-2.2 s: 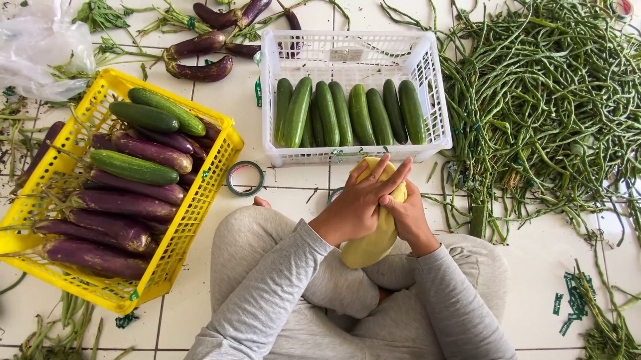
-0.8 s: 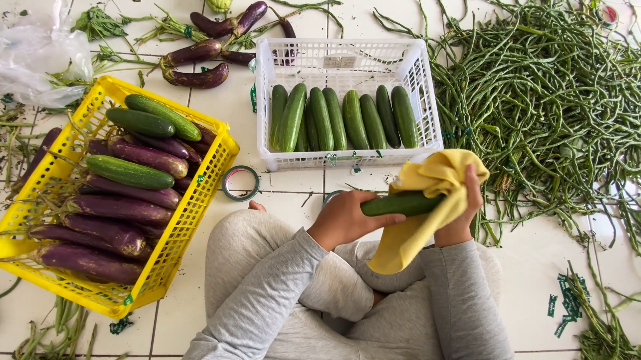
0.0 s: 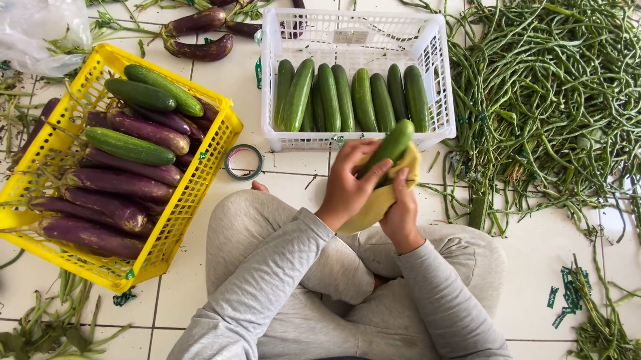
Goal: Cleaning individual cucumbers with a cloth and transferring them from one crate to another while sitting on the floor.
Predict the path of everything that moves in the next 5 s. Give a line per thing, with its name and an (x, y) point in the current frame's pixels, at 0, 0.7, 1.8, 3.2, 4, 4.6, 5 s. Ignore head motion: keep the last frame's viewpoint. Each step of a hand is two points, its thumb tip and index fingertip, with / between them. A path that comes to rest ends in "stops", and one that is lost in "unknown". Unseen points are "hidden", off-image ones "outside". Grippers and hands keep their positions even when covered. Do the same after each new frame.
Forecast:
yellow cloth: (381, 200) (446, 185) (402, 178) (274, 236) (323, 223) (433, 267) (402, 278)
green cucumber: (388, 151) (403, 188) (352, 93) (366, 75) stops
green cucumber: (129, 146) (129, 146) (129, 146) (107, 148) (168, 250) (392, 282) (368, 280)
left hand: (389, 162)/(381, 141) (408, 198)/(406, 173) (360, 124)/(357, 114) (182, 155)/(143, 128) (164, 256)/(168, 223) (406, 305)/(383, 271) (370, 273)/(356, 253)
right hand: (409, 170)/(387, 163) (496, 145)/(478, 153) (426, 139)/(422, 148) (267, 263)/(259, 215) (324, 213)/(314, 210) (464, 256)/(447, 240) (411, 280)/(412, 254)

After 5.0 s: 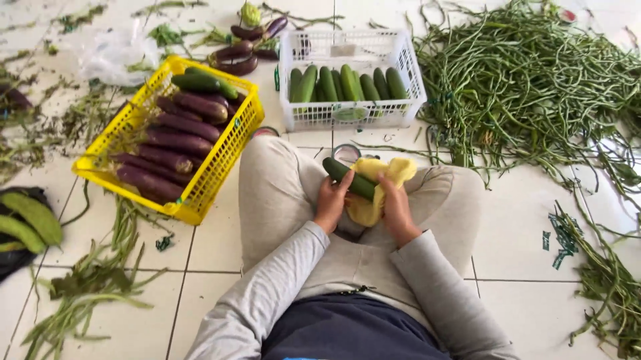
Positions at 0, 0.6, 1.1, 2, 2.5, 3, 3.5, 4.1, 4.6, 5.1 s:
yellow cloth: (379, 185) (402, 175) (403, 177) (392, 183) (391, 187) (393, 192) (398, 191) (390, 186) (387, 193) (385, 195)
green cucumber: (351, 179) (379, 197) (373, 200) (372, 193) (374, 197) (375, 201) (378, 205) (374, 195) stops
left hand: (351, 172)/(344, 176) (384, 210)/(376, 188) (375, 211)/(369, 207) (367, 210)/(359, 190) (371, 215)/(365, 203) (375, 216)/(366, 198) (383, 220)/(373, 198) (382, 210)/(367, 196) stops
right hand: (382, 176)/(386, 171) (405, 158)/(405, 162) (391, 165)/(398, 164) (381, 166)/(385, 169) (386, 166)/(389, 173) (385, 170)/(388, 174) (404, 163)/(407, 167) (411, 161)/(408, 164) (404, 165)/(391, 170) (398, 160)/(391, 171)

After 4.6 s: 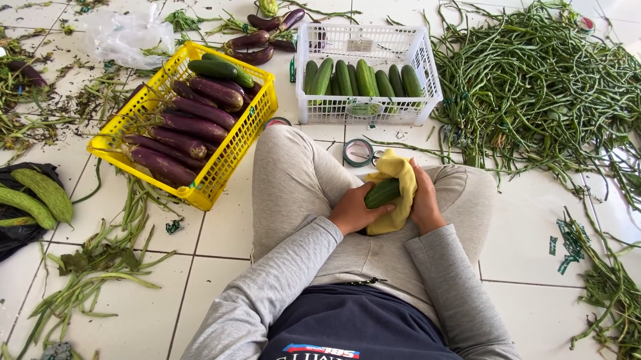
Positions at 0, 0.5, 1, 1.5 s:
yellow cloth: (398, 190) (397, 191) (395, 192) (377, 181)
green cucumber: (384, 193) (384, 192) (382, 191) (365, 192)
left hand: (396, 206)/(379, 191) (391, 206)/(380, 193) (388, 206)/(376, 194) (382, 200)/(370, 187)
right hand: (416, 163)/(403, 167) (411, 156)/(404, 167) (411, 158)/(404, 168) (381, 168)/(378, 150)

